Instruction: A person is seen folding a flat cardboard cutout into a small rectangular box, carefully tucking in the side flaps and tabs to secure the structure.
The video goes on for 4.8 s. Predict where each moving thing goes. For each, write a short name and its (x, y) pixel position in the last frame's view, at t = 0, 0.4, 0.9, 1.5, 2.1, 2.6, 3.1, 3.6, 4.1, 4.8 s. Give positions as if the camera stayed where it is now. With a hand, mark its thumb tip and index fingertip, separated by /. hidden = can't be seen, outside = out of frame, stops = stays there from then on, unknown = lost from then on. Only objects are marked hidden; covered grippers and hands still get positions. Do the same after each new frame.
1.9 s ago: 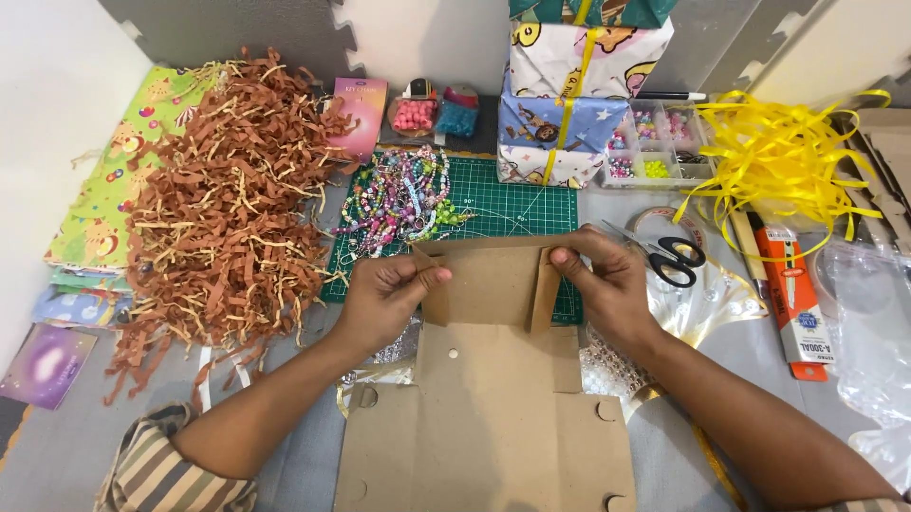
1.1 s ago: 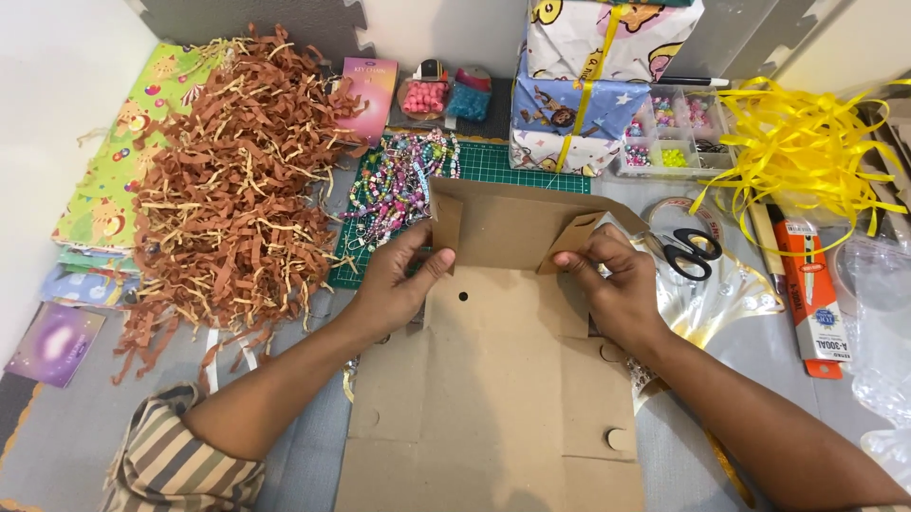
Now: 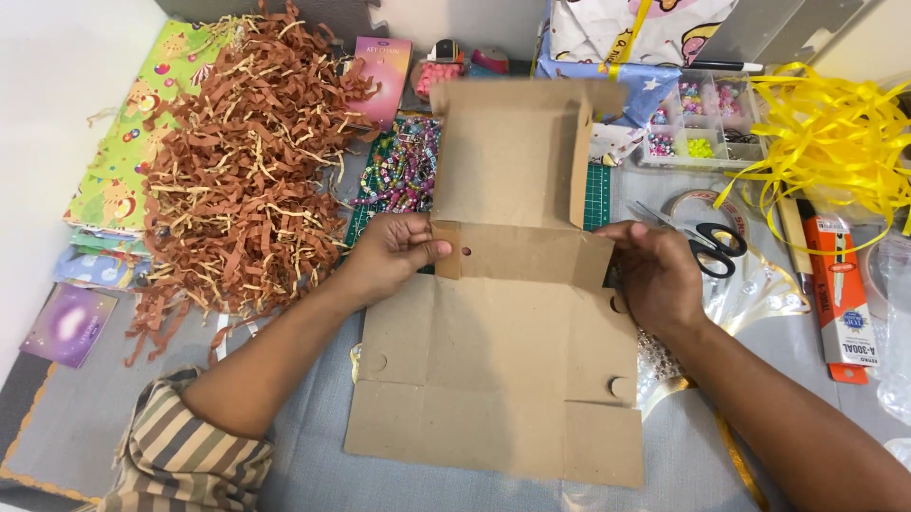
brown cardboard box cutout: (508, 273) (505, 276) (504, 283) (505, 270) (505, 287) (507, 305) (511, 316) (517, 330) (523, 335) (513, 335)
left hand: (459, 244)/(454, 248) (449, 248)/(452, 246) (464, 272)/(464, 254) (460, 275)/(440, 272) (466, 270)/(464, 232) (439, 248)/(454, 235) (453, 249)/(457, 246) (442, 229)/(441, 208) (408, 222)/(446, 183) (404, 197)/(428, 197)
right hand: (632, 228)/(592, 234) (581, 258)/(565, 252) (550, 268)/(559, 279) (551, 270)/(551, 277) (560, 272)/(559, 279) (586, 287)/(556, 263) (570, 256)/(558, 256) (561, 263)/(552, 259) (572, 250)/(566, 259) (613, 177)/(571, 172)

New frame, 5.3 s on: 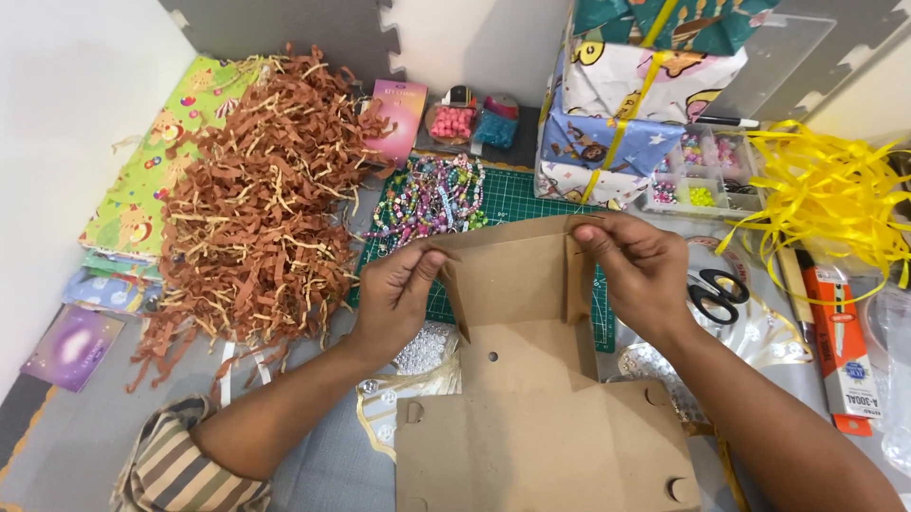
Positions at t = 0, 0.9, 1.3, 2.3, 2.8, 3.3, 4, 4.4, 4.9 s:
brown cardboard box cutout: (530, 377) (498, 335) (481, 327) (503, 322) stops
left hand: (440, 249)/(459, 249) (368, 205)/(384, 199) (439, 289)/(437, 240) (424, 460)/(451, 368) (459, 400)/(458, 360) (470, 370)/(448, 343) (473, 436)/(481, 364) (476, 438)/(477, 365) (480, 443)/(473, 361)
right hand: (582, 229)/(571, 224) (533, 276)/(574, 208) (558, 436)/(546, 371) outside/(520, 431) outside/(515, 442) (549, 429)/(540, 399) (526, 430)/(515, 369) (513, 385)/(511, 364) (519, 428)/(497, 396)

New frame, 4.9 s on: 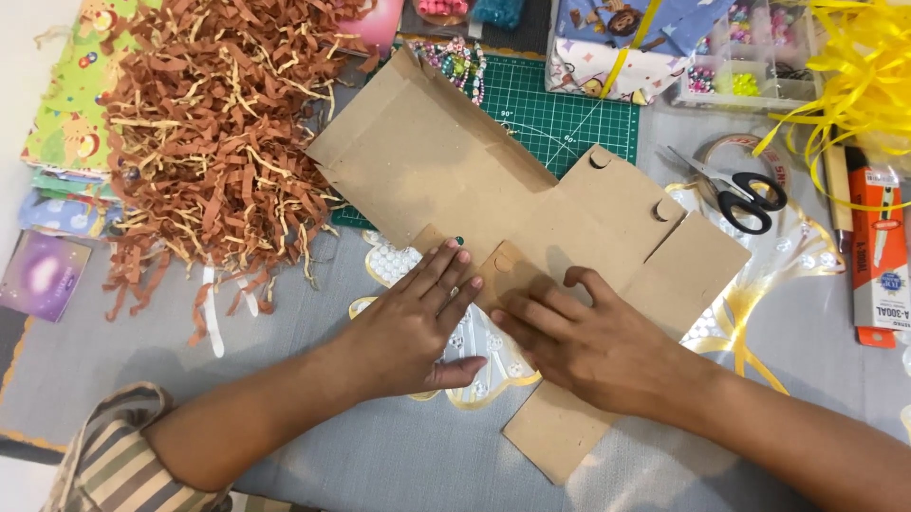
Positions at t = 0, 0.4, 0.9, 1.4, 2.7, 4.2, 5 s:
brown cardboard box cutout: (512, 232) (512, 230) (516, 235) (522, 230) (523, 237) (556, 292) (542, 283)
left hand: (486, 362)/(477, 281) (486, 377)/(479, 276) (479, 334)/(475, 280) (479, 325)/(483, 288) (487, 373)/(511, 318) (313, 248)/(331, 249) (397, 368)/(402, 312)
right hand: (527, 348)/(504, 317) outside/(539, 354) (549, 487)/(559, 396) (609, 345)/(608, 316) (576, 403)/(545, 359) (624, 390)/(593, 363) (609, 382)/(576, 351)

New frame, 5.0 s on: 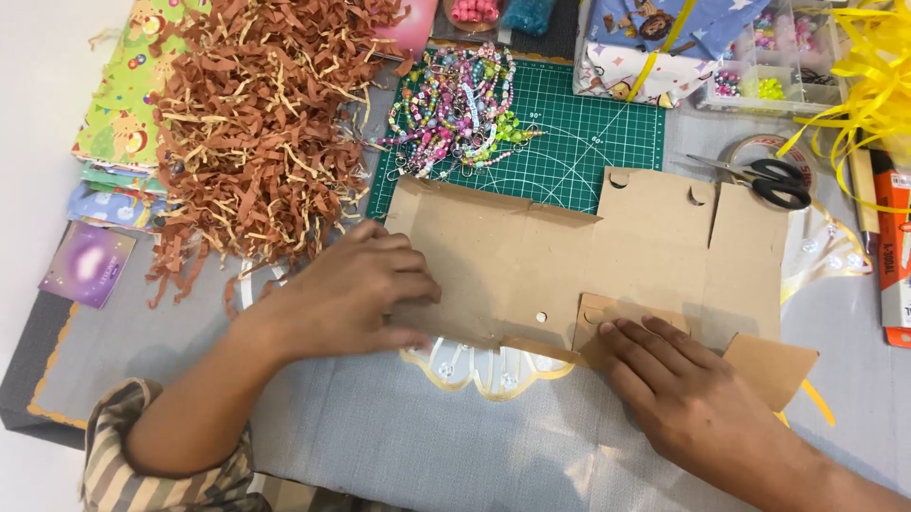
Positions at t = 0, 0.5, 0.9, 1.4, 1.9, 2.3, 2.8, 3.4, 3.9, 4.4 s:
left hand: (428, 359)/(432, 306) (442, 333)/(447, 331) (447, 343)/(472, 343) (460, 348)/(482, 344) (435, 319)/(464, 285) (391, 322)/(437, 216) (387, 329)/(430, 198) (384, 332)/(419, 180) (429, 253)/(417, 167) (336, 200)/(345, 206)
right hand: (636, 377)/(603, 346) (596, 390)/(574, 369) (567, 376)/(521, 339) (545, 378)/(497, 344) (538, 379)/(491, 342) (533, 380)/(482, 339) (533, 379)/(478, 338) (470, 351)/(405, 326) (534, 254)/(510, 200) (542, 238)/(522, 203)

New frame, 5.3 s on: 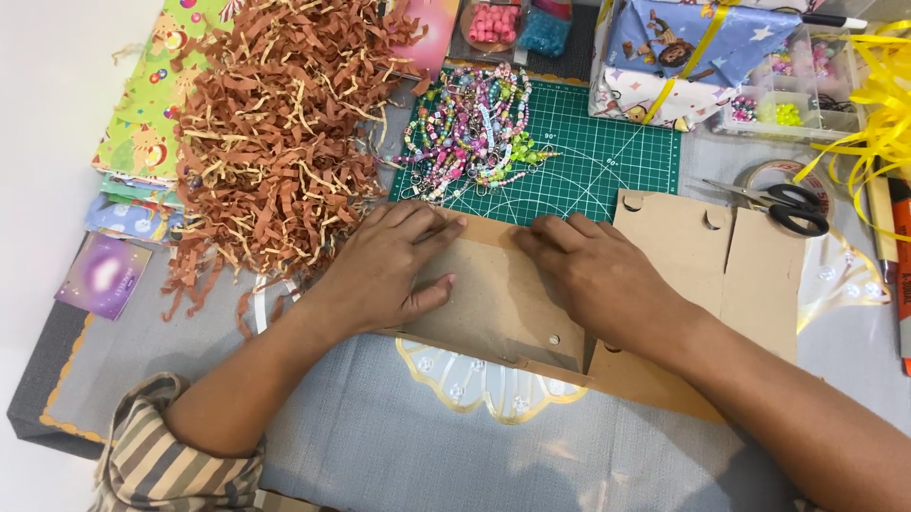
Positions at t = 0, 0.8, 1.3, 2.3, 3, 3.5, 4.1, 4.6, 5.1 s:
brown cardboard box cutout: (578, 303) (584, 309) (583, 308) (583, 309) (584, 318) (563, 316) (539, 320) stops
left hand: (452, 283)/(460, 234) (461, 289)/(451, 241) (421, 232)/(431, 226) (434, 243)/(430, 223) (543, 307)/(542, 272) (515, 316)/(516, 269) (504, 285)/(491, 265) (532, 309)/(554, 269) (540, 337)/(566, 272)
right hand: (552, 266)/(523, 245) (521, 262)/(480, 238) (530, 261)/(497, 247) (559, 245)/(525, 221) (625, 288)/(585, 268) (669, 253)/(665, 215) (629, 294)/(641, 276) (616, 296)/(595, 261) (647, 290)/(627, 267)

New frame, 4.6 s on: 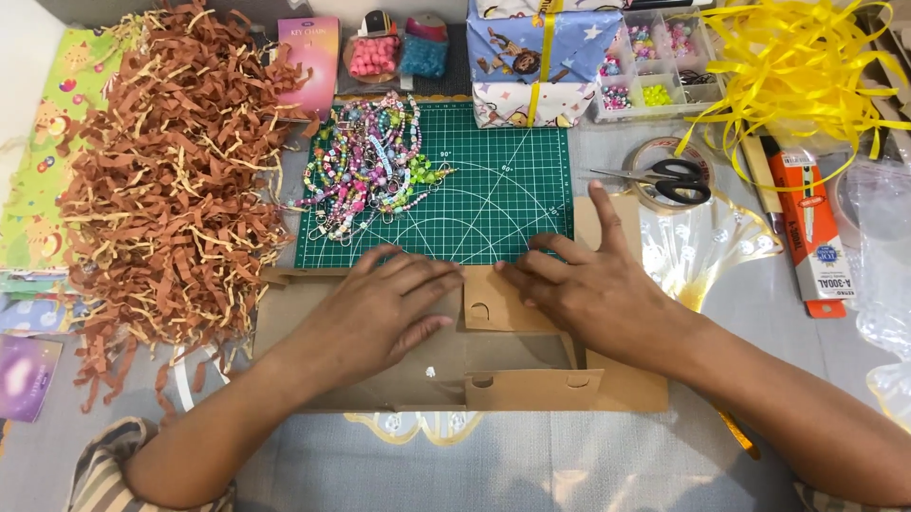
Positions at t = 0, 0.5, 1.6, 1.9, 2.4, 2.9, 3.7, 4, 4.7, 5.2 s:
brown cardboard box cutout: (458, 334) (458, 334) (457, 335) (456, 333) (456, 332) (461, 345) (461, 369) (467, 303) (464, 286) (454, 269)
left hand: (447, 324)/(463, 281) (461, 350)/(477, 281) (459, 349)/(479, 279) (458, 348)/(478, 280) (455, 348)/(479, 278) (384, 446)/(389, 397) (370, 474)/(379, 459) (327, 290)/(325, 293) (396, 366)/(432, 356) (350, 414)/(367, 352)
right hand: (529, 294)/(502, 264) (553, 283)/(533, 264) (604, 280)/(595, 281) (596, 280)/(636, 265) (590, 268)/(600, 252) (530, 326)/(528, 275) (526, 302)/(506, 283) (583, 284)/(565, 249) (567, 283)/(552, 261) (563, 284)/(556, 277)

